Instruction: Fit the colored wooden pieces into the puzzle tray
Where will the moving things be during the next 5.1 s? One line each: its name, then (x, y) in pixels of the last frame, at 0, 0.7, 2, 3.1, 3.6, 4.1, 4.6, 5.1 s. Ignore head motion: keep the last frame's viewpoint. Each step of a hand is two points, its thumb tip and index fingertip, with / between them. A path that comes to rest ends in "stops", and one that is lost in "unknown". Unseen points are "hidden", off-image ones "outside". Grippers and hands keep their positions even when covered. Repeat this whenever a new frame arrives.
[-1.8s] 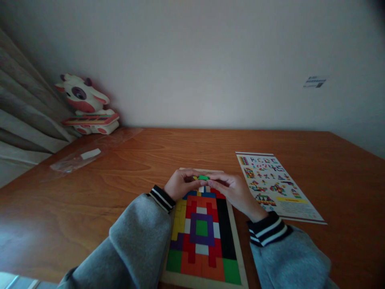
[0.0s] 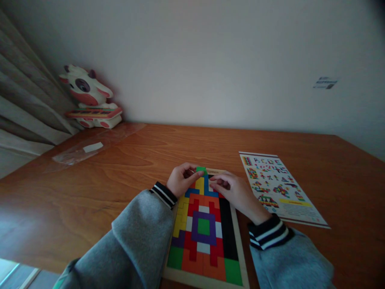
green wooden piece: (201, 170) (207, 177) (207, 177) (207, 179) (207, 179) (211, 182) (202, 173) (203, 175)
small white wooden block: (211, 187) hidden (212, 186) (211, 187) (226, 180) hidden hidden hidden
left hand: (204, 173)/(201, 172) (208, 181)/(212, 176) (207, 180)/(208, 177) (206, 180)/(207, 177) (207, 181)/(208, 179) (207, 183)/(210, 179) (202, 173)/(202, 170) (204, 176)/(204, 173)
right hand: (212, 182)/(209, 181) (212, 181)/(210, 179) (211, 188)/(213, 184) (215, 184)/(215, 183) (226, 178)/(223, 176) (217, 180)/(211, 177) (215, 178)/(210, 176) (220, 183)/(214, 178)

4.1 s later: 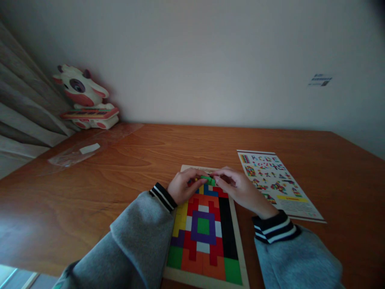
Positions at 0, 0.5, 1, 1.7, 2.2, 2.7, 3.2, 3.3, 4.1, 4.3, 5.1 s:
green wooden piece: (210, 181) (201, 172) (202, 174) (202, 173) (200, 172) (198, 168) (197, 169) stops
blue L-shaped piece: (206, 188) (206, 188) (206, 188) (206, 188) (198, 181) (201, 176) (199, 180) (200, 180) (224, 168) (223, 172) (219, 186)
left hand: (206, 181)/(209, 177) (201, 171)/(201, 169) (202, 174)/(203, 172) (201, 173)/(201, 171) (200, 171)/(200, 169) (198, 168)/(198, 165) (198, 169)/(198, 166) (198, 168)/(198, 166) (200, 170)/(199, 168) stops
right hand: (216, 178)/(210, 176) (214, 177)/(209, 175) (219, 181)/(213, 177) (220, 182)/(214, 176) (216, 180)/(210, 177) (201, 180)/(205, 173) (200, 185)/(202, 176) (200, 187)/(202, 176) (228, 167)/(226, 160) (226, 169)/(223, 168) (221, 181)/(223, 184)

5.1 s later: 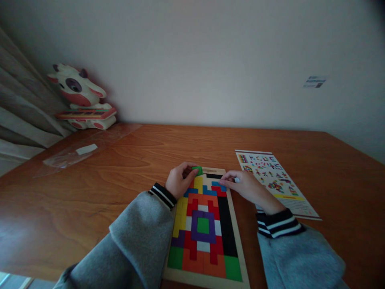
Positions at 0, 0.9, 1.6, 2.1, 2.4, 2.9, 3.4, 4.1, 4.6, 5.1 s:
green wooden piece: (198, 171) (199, 172) (199, 172) (200, 172) (202, 172) (203, 172) (206, 175) (220, 176) stops
left hand: (199, 171)/(199, 168) (199, 172)/(199, 170) (199, 172)/(199, 170) (200, 172)/(199, 170) (200, 173)/(199, 170) (201, 173)/(201, 170) (204, 177)/(204, 173) (203, 176)/(203, 173) (202, 175)/(202, 172) (198, 169)/(197, 165)
right hand: (220, 181)/(222, 184) (218, 172)/(223, 173) (212, 173)/(220, 174) (220, 163)/(224, 172) (224, 166)/(222, 164) (220, 169)/(219, 166) (211, 174)/(207, 172) (221, 175)/(220, 173) (220, 177)/(223, 175) (207, 177)/(205, 174)

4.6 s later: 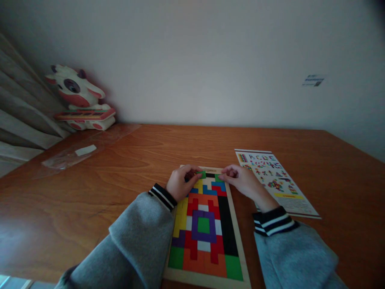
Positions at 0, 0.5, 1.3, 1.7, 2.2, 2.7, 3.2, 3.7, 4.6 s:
second green wooden piece: (203, 174) (198, 168) (201, 172) (201, 173) (200, 172) (200, 172) (196, 180) (195, 176) (205, 187)
yellow T-shaped piece: (199, 186) (199, 186) (199, 186) (199, 186) (199, 186) (199, 186) (199, 185) (209, 171) (216, 162)
left hand: (202, 175)/(202, 172) (198, 169)/(197, 165) (200, 173)/(200, 170) (200, 173)/(200, 170) (199, 172)/(199, 170) (199, 172)/(199, 170) (194, 182)/(194, 175) (192, 178)/(194, 172) (197, 189)/(208, 190)
right hand: (220, 177)/(222, 174) (207, 177)/(205, 174) (211, 178)/(207, 182) (209, 179)/(204, 183) (212, 179)/(207, 181) (210, 175)/(210, 173) (200, 191)/(203, 184) (215, 169)/(212, 172) (223, 163)/(221, 165)

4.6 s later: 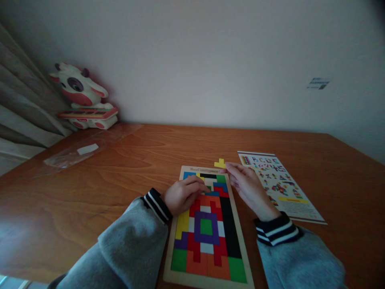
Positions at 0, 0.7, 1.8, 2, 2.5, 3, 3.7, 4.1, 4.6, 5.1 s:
second green wooden piece: (208, 189) hidden hidden (193, 173) (195, 175) (198, 178) hidden hidden hidden hidden
yellow T-shaped piece: (220, 164) (190, 165) (192, 169) (201, 171) (198, 169) (203, 178) (199, 175) stops
blue angular piece: (214, 193) (214, 193) (214, 193) (214, 193) (214, 193) (214, 193) (214, 193) (207, 190) (224, 171) (210, 182)
left hand: (200, 191)/(211, 192) (191, 166)/(190, 168) (195, 172)/(191, 163) (198, 176)/(196, 173) (197, 174)/(197, 168) (203, 183)/(202, 179) (199, 179)/(201, 175) (196, 177)/(195, 174) stops
right hand: (227, 165)/(224, 167) (203, 184)/(201, 183) (203, 177)/(197, 177) (209, 170)/(204, 170) (229, 167)/(229, 165) (226, 172)/(227, 157) (213, 164)/(207, 164) (206, 193)/(207, 188) (223, 167)/(222, 163) (211, 177)/(209, 175)

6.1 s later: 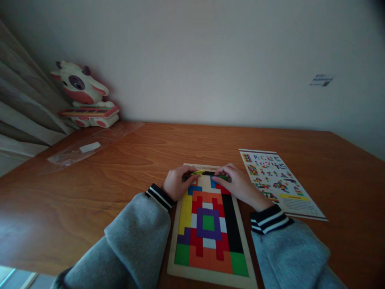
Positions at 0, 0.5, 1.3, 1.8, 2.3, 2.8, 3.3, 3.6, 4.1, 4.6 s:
blue angular piece: (194, 189) (194, 189) (194, 189) (194, 189) (194, 189) (195, 189) (208, 172) (208, 179) (215, 171) (222, 162)
right hand: (214, 178)/(215, 176) (214, 182)/(217, 176) (215, 182)/(216, 177) (216, 177)/(217, 177) (198, 189)/(202, 188) (198, 191)/(200, 187) (211, 177)/(210, 174) (211, 181)/(210, 181) (217, 171)/(215, 170) (221, 167)/(219, 166)

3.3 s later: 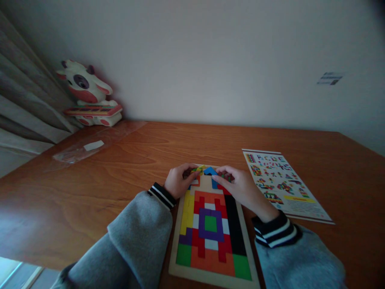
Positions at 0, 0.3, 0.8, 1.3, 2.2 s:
blue angular piece: (210, 172) (210, 178) (218, 171) (225, 162) (215, 174)
right hand: (213, 177)/(213, 174) (213, 181)/(212, 181) (220, 171)/(218, 170) (224, 166)/(222, 166) (218, 177)/(217, 171)

